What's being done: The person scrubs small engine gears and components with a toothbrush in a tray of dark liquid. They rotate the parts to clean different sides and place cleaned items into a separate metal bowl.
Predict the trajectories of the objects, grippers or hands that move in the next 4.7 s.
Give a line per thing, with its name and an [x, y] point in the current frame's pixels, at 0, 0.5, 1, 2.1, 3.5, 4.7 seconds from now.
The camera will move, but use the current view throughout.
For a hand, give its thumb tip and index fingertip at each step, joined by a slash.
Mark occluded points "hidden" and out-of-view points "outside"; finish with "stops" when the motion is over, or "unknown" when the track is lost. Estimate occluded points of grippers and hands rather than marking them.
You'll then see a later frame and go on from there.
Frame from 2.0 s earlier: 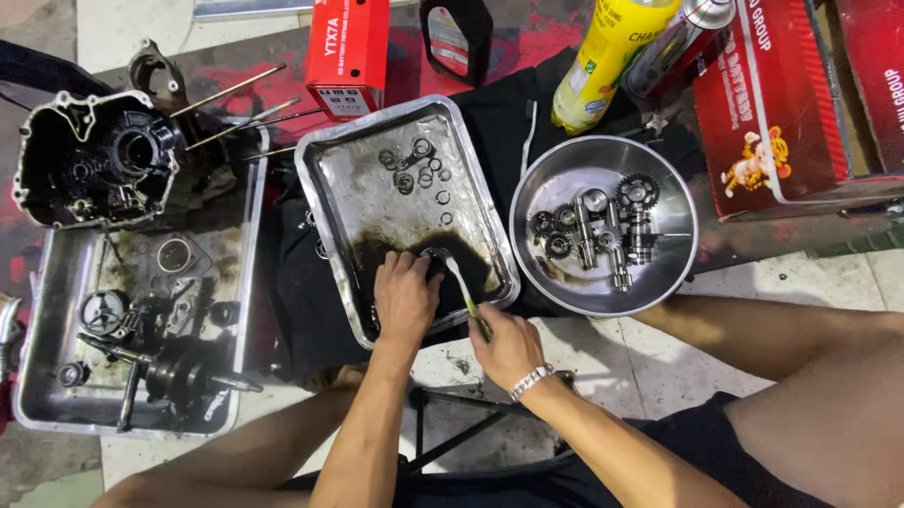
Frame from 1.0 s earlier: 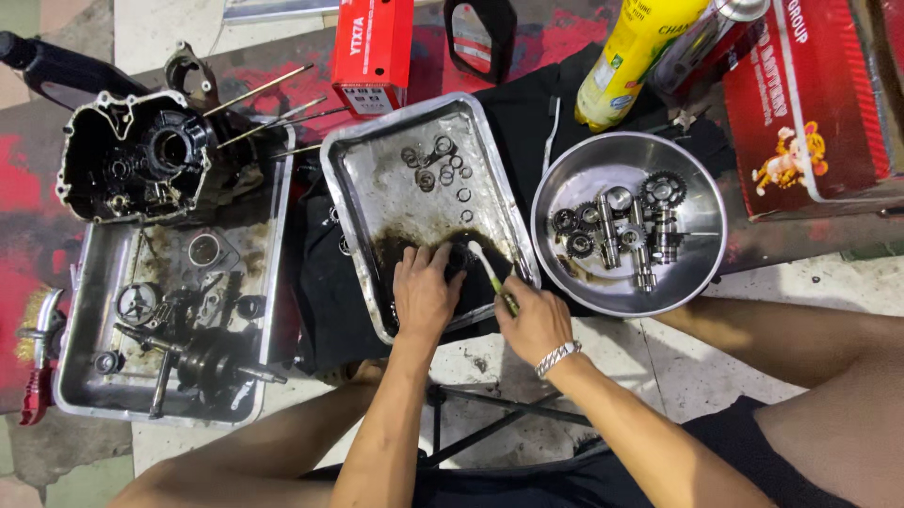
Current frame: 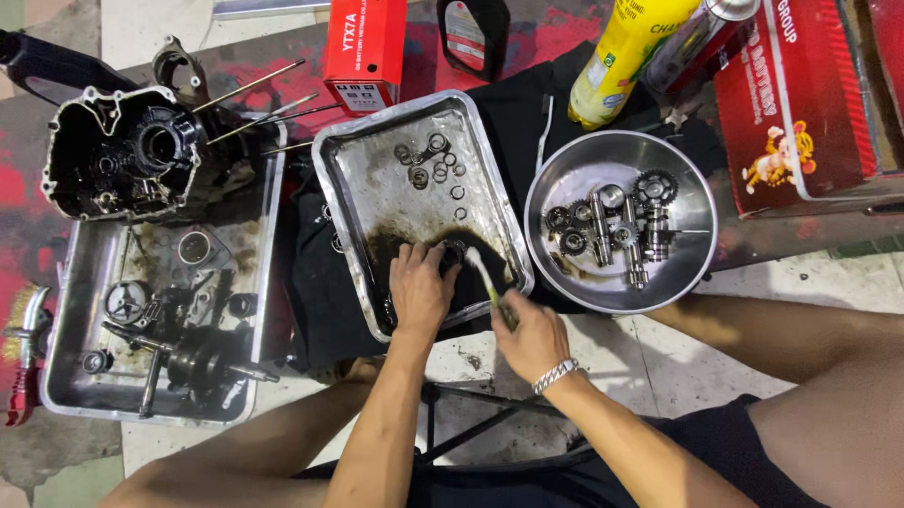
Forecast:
dark oily metal gear: [451, 257] [459, 263] [450, 273] [447, 253] [439, 264] [434, 274]
left hand: [458, 267]/[443, 246] [437, 259]/[431, 244] [457, 290]/[440, 258] [437, 254]/[436, 247] [432, 265]/[440, 246] [426, 265]/[434, 266]
right hand: [495, 311]/[503, 305] [502, 297]/[514, 295] [495, 300]/[501, 277] [510, 302]/[508, 280] [492, 303]/[480, 281] [502, 309]/[482, 288]

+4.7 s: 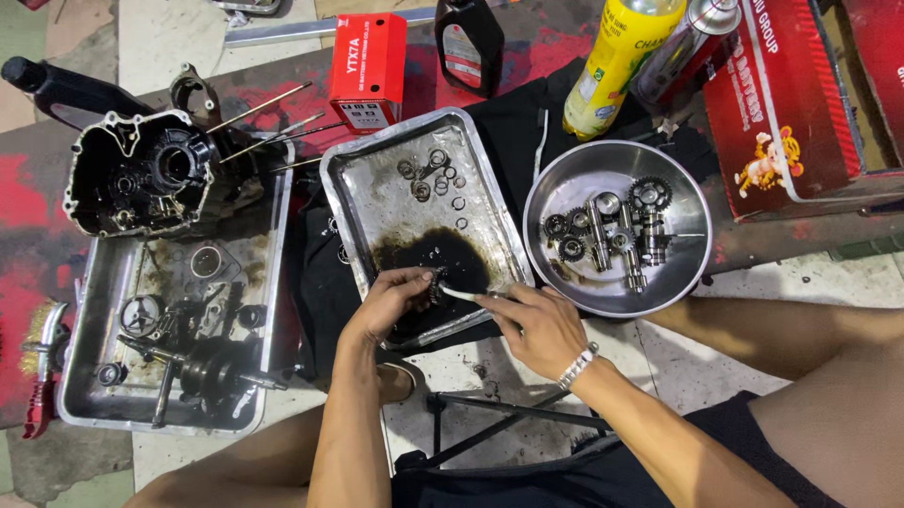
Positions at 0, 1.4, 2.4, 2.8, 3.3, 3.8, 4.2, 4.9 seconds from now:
green and white toothbrush: [482, 301] [484, 308] [493, 289] [487, 290] [449, 285] [476, 283] [474, 285] [465, 299]
dark oily metal gear: [436, 285] [440, 278] [434, 264] [429, 268] [427, 273] [432, 270] stops
left hand: [428, 276]/[436, 277] [435, 284]/[441, 262] [425, 269]/[418, 250] [430, 276]/[415, 254] [429, 274]/[419, 261] [429, 268]/[414, 250] [450, 287]/[418, 257] [449, 285]/[420, 261]
right hand: [502, 317]/[482, 297] [501, 314]/[487, 311] [499, 303]/[497, 280] [492, 304]/[490, 278] [459, 308]/[455, 282] [482, 302]/[478, 277] [482, 305]/[479, 280] [470, 322]/[468, 297]

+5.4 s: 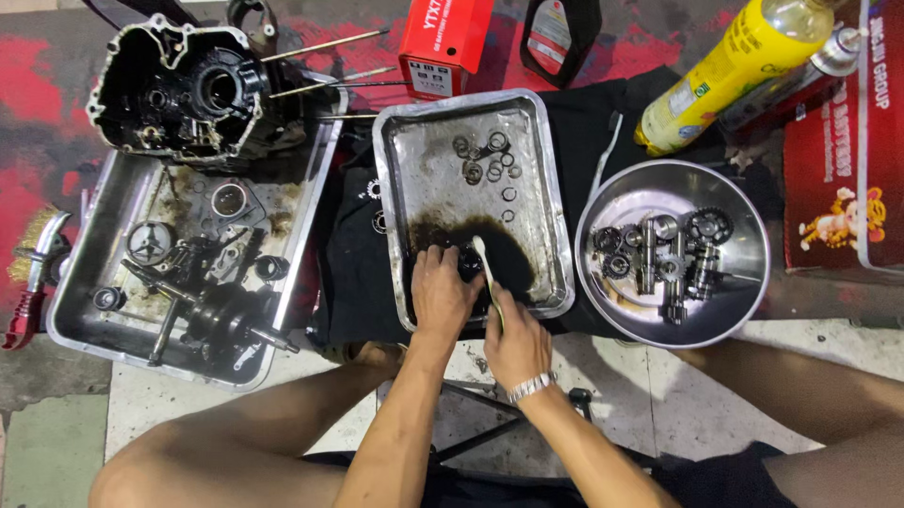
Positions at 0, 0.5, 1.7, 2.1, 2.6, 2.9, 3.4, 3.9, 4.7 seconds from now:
green and white toothbrush: [492, 286] [498, 289] [506, 293] [508, 285] [511, 298] [513, 291] [518, 306] [510, 296] [511, 310]
right hand: [494, 310]/[497, 285] [500, 316]/[501, 288] [512, 321]/[513, 296] [514, 310]/[514, 289] [515, 322]/[516, 298] [518, 318]/[519, 295] [517, 326]/[519, 303] [508, 320]/[511, 299] [508, 327]/[512, 304]

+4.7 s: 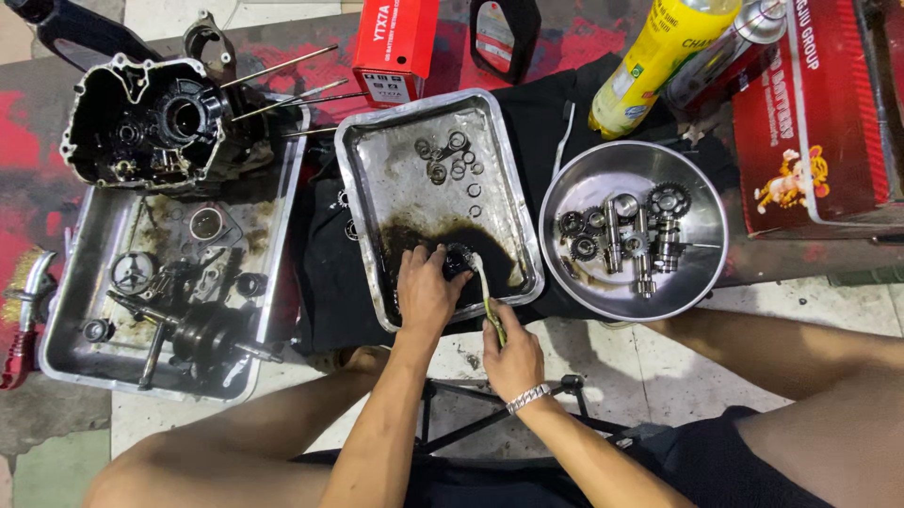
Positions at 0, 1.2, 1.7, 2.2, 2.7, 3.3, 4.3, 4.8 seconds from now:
green and white toothbrush: [487, 302] [498, 285] [489, 297] stops
right hand: [486, 318]/[488, 296] [500, 305]/[503, 285] [491, 319]/[491, 295] stops

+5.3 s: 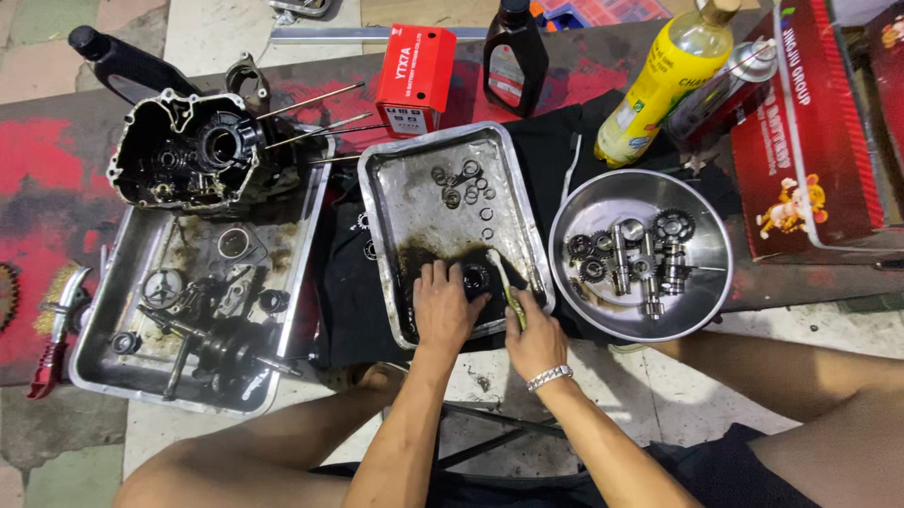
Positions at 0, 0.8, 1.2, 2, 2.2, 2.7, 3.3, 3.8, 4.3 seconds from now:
green and white toothbrush: [508, 292] [500, 302] [502, 306] [512, 316] [521, 306] [503, 308] [503, 309] [501, 302] [506, 309]
right hand: [510, 312]/[512, 293] [505, 327]/[506, 307] [503, 325]/[503, 302] [516, 336]/[517, 316] [522, 323]/[525, 306] [507, 332]/[508, 308] [505, 330]/[507, 307] [503, 325]/[504, 302] [509, 332]/[510, 311]

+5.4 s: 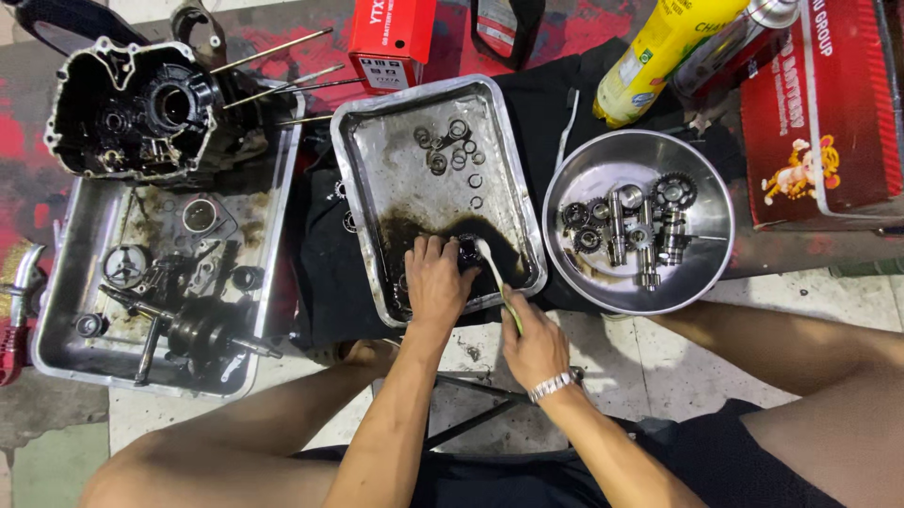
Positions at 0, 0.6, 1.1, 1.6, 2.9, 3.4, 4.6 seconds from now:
green and white toothbrush: [501, 286] [498, 281] [499, 280] [507, 284] [493, 295] [506, 286] [518, 252]
right hand: [505, 311]/[504, 286] [503, 302]/[503, 279] [501, 298]/[501, 275] [513, 310]/[511, 284] [505, 313]/[498, 294] [525, 301]/[509, 280] [541, 259]/[515, 249]

